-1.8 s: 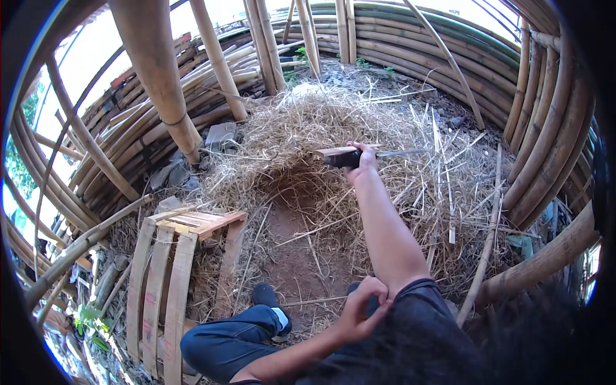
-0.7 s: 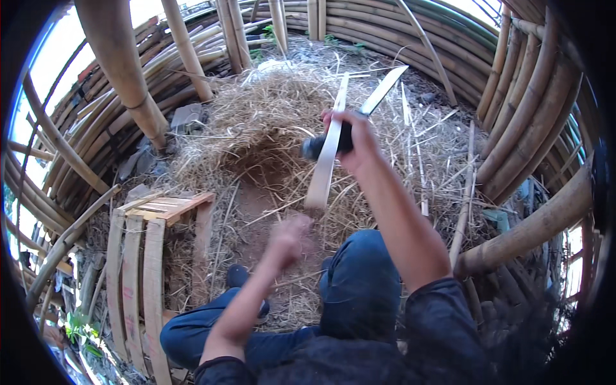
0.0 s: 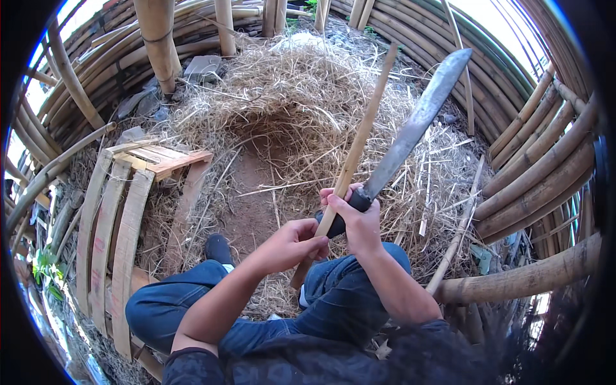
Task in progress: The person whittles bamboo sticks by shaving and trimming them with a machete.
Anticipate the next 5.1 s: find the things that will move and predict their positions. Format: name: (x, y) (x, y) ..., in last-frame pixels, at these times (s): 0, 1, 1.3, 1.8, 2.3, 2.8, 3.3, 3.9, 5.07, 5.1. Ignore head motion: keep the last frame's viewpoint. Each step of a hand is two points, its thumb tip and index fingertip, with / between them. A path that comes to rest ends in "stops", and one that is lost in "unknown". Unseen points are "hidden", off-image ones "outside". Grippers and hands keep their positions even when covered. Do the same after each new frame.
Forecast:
machete with black handle: (404, 141) (365, 182) (319, 234) (316, 253) (330, 245) (322, 253) (334, 249) (349, 237) (464, 159) (477, 164)
flat bamboo stick: (350, 166) (417, 210) (406, 221) (404, 234) (406, 235) (405, 233) (406, 236) (403, 233) (391, 240) (392, 239)
left hand: (328, 239)/(326, 243) (355, 264)/(349, 265) (359, 282)/(347, 277) (361, 288)/(350, 282) (366, 286)/(352, 285) (365, 286)/(352, 281) (366, 286)/(352, 286) (363, 288)/(350, 286) (345, 301)/(334, 300) (345, 300)/(334, 299)
right hand: (331, 196)/(342, 194) (399, 258)/(411, 259) (387, 277)/(395, 268) (388, 280)/(398, 270) (400, 271)/(409, 266) (397, 273)/(406, 264) (410, 266)/(416, 258) (415, 266)/(421, 258) (473, 210)/(477, 232) (478, 213)/(481, 234)

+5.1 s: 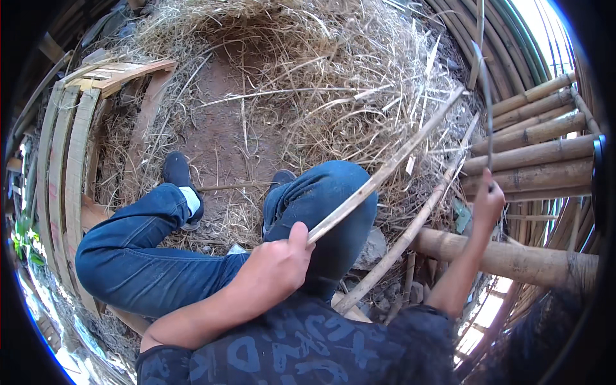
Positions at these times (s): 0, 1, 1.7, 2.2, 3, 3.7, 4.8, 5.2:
machete with black handle: (489, 114) (294, 168) (509, 148) (340, 109) (280, 177) (280, 170) (332, 120) (344, 110)
flat bamboo stick: (383, 172) (407, 159) (405, 162) (411, 161) (392, 159) stops
left hand: (315, 245)/(300, 242) (354, 219)/(337, 211) (340, 220)/(330, 216) (346, 217)/(336, 218) (341, 226)/(332, 220) (346, 223)/(330, 220) (338, 217)/(324, 215) (341, 220)/(327, 218)
right hand: (481, 168)/(477, 193) (371, 216)/(405, 203) (495, 192)/(479, 207) (400, 207)/(409, 205) (351, 227)/(382, 210) (355, 215)/(387, 205) (389, 187)/(415, 189) (391, 188)/(409, 193)

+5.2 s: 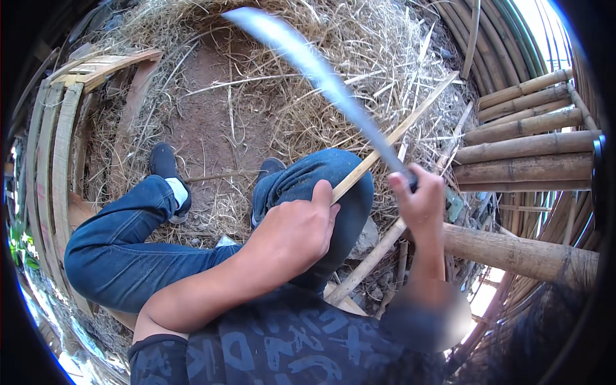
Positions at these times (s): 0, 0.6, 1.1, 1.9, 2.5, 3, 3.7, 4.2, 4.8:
machete with black handle: (337, 92) (407, 77) (377, 70) (285, 118) (387, 66) (411, 43) (381, 51) (394, 42) (444, 40)
flat bamboo stick: (388, 142) (392, 142) (386, 137) (386, 139) (387, 138) (392, 135) (393, 133) (394, 130) (397, 135)
right hand: (388, 175)/(406, 181) (417, 146)/(426, 163) (399, 145)/(417, 159) (366, 173)/(398, 171) (410, 127)/(426, 145) (430, 101)/(439, 125) (428, 110)/(437, 127) (434, 104)/(441, 121) (457, 99)/(457, 121)

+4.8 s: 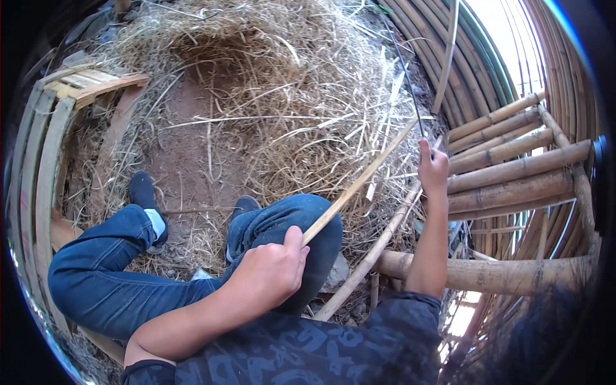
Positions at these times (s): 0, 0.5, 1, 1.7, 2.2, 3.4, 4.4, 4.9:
machete with black handle: (409, 85) (267, 167) (250, 187) (239, 192) (268, 168) (283, 151) (291, 149) (434, 118)
flat bamboo stick: (359, 183) (357, 183) (355, 184) (349, 192) (348, 193) (356, 186) (349, 184) (355, 187)
left hand: (306, 250)/(291, 248) (304, 254)/(289, 251) (300, 259)/(290, 245) (295, 261)/(290, 247) (297, 259)/(290, 252) (301, 256)/(290, 254) (303, 253)/(291, 252) (296, 258)/(284, 257)
right hand: (418, 140)/(418, 160) (328, 232)/(346, 229) (316, 248)/(336, 234) (314, 249)/(336, 226) (327, 234)/(359, 223) (341, 224)/(361, 221) (352, 202)/(373, 191) (430, 173)/(425, 185)

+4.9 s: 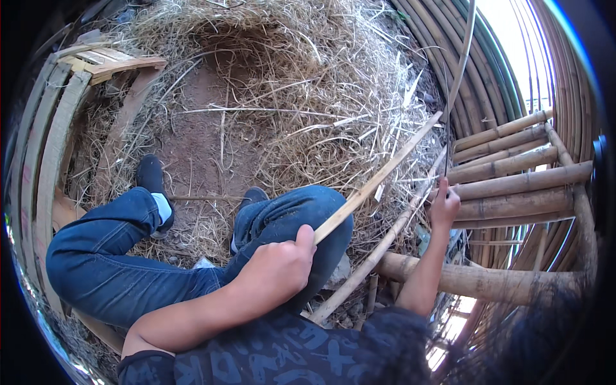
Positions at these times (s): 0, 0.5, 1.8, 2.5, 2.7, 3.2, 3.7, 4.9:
machete with black handle: (448, 125) (293, 151) (361, 123) (266, 190) (261, 198) (304, 144) (362, 123) (263, 194)
right hand: (440, 177)/(433, 189) (357, 209)/(377, 206) (385, 220)/(378, 227) (328, 244)/(353, 237) (327, 242)/(357, 235) (369, 202)/(389, 205) (388, 212)/(380, 216) (329, 251)/(351, 237)

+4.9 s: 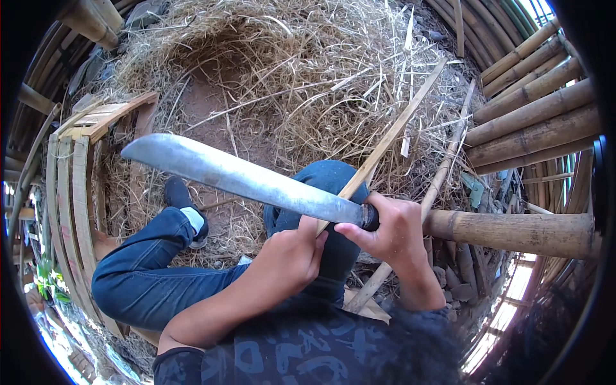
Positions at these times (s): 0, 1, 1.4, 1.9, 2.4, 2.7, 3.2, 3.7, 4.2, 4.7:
machete with black handle: (255, 183) (249, 171) (272, 158) (501, 102) (184, 109) (118, 138) outside (101, 147) (120, 119) (162, 37)
flat bamboo stick: (378, 152) (362, 149) (362, 149) (355, 146) (267, 97) (224, 47) (194, 65) (202, 62) (193, 65) (198, 65)
left hand: (323, 237)/(314, 224) (323, 230)/(308, 225) (319, 229)/(307, 228) (312, 231)/(300, 231) (223, 204)/(215, 211) (166, 172)/(162, 179) (148, 185)/(141, 188) (154, 192)/(149, 195) (148, 190)/(143, 194) (155, 194)/(151, 198)
right hand: (336, 228)/(366, 207) (334, 215)/(366, 194) (346, 204)/(385, 188) (497, 154)/(494, 179) (284, 151)/(327, 147) (198, 148)/(260, 119) (304, 27)/(320, 59) (169, 153)/(215, 119) (197, 114)/(243, 92) (221, 77)/(261, 83)

